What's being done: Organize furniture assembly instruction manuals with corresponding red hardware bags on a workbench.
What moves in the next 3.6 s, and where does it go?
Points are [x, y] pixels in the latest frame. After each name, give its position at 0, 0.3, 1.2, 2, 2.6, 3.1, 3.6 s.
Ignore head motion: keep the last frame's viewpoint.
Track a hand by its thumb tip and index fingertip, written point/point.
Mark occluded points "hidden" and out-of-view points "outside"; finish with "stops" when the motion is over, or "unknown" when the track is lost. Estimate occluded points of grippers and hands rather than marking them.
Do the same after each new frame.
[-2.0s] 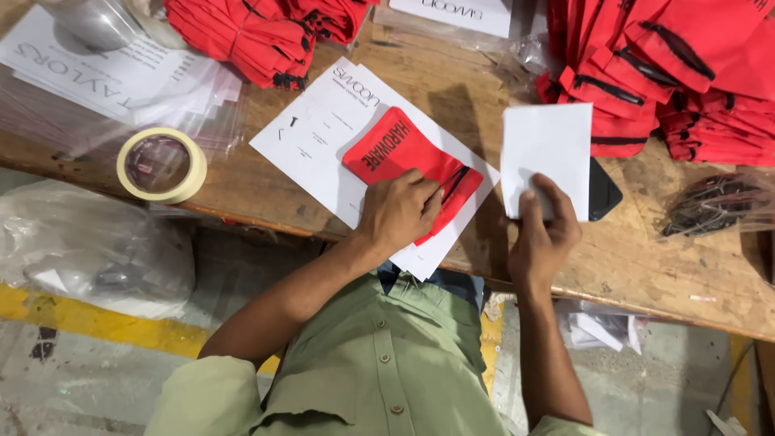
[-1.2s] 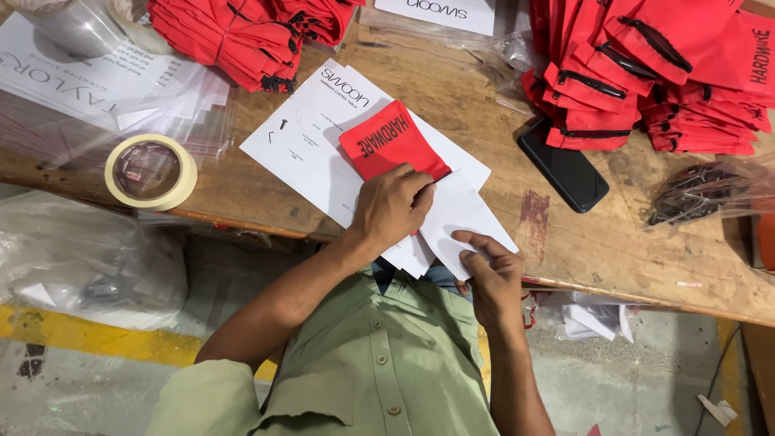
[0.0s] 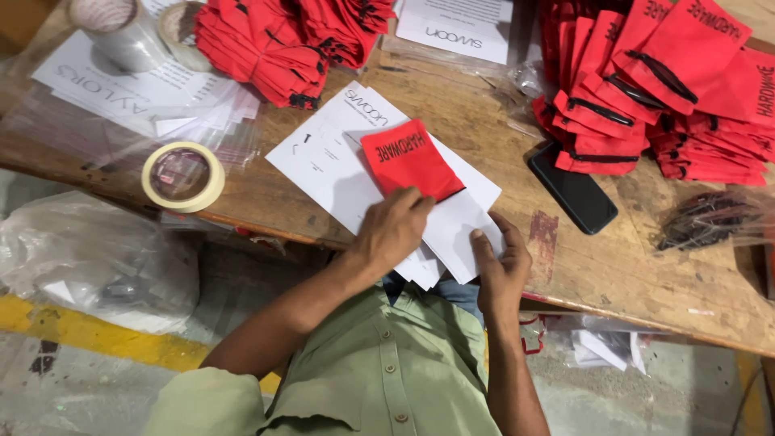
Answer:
red HARDWARE zip pouch: [411, 163] [411, 165] [433, 167] [446, 191] [413, 194] [643, 89] [636, 84]
left hand: [424, 212]/[431, 201] [428, 215]/[428, 202] [435, 226]/[446, 207] [437, 229]/[448, 215] [427, 243]/[426, 221] [419, 241]/[419, 236] [426, 282]/[437, 240]
right hand: [477, 232]/[486, 216] [476, 230]/[487, 213] [477, 226]/[494, 225] [461, 238]/[462, 220] [452, 214]/[469, 201] [647, 125]/[684, 106] [482, 213]/[500, 191]

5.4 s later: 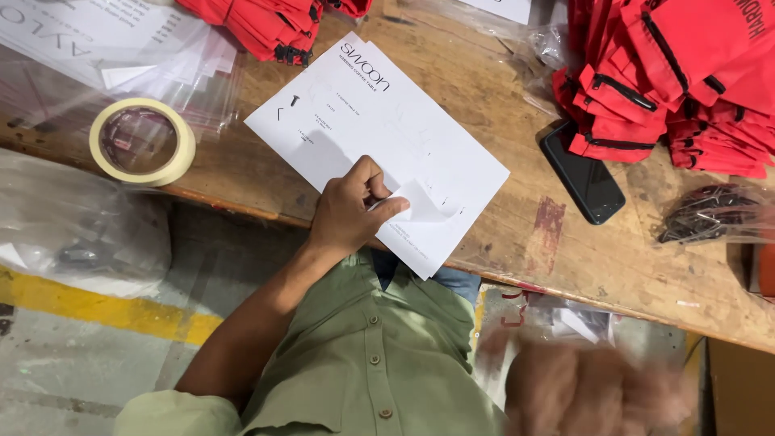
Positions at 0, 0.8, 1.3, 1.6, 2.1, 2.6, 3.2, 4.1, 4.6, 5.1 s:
Swoon sheet with hardware diagrams: [378, 151] [378, 137] [382, 145] [360, 164] [419, 152] [404, 161] [408, 157] [443, 152] [416, 157] [412, 161]
Swoon sheet with printed text: [499, 7] hidden hidden [473, 151] [488, 225] [429, 86] [525, 165] hidden hidden hidden
left hand: [406, 203]/[378, 194] [404, 199]/[385, 182] [383, 174]/[377, 180] [323, 154]/[327, 161] [447, 213]/[457, 180] [454, 243]/[463, 231] [459, 247]/[466, 234] [383, 108]/[380, 66] [350, 88]/[360, 32] [354, 77]/[358, 63]

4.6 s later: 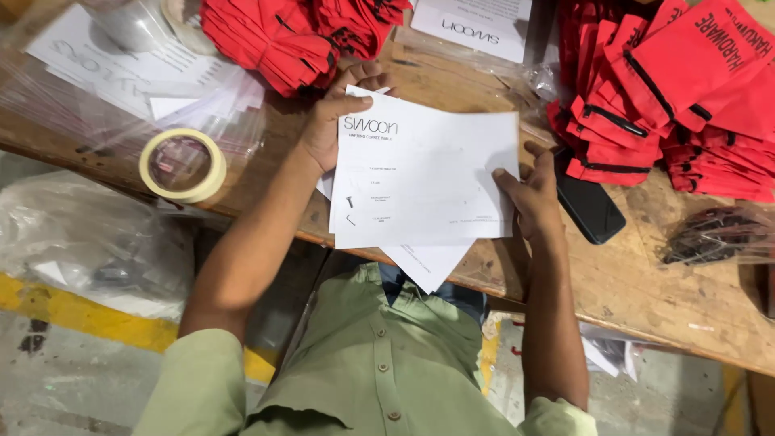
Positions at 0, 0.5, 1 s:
left hand: [364, 110]/[372, 63] [367, 104]/[370, 91] [363, 98]/[371, 93]
right hand: [498, 173]/[521, 147] [508, 166]/[526, 144] [485, 257]/[525, 195]

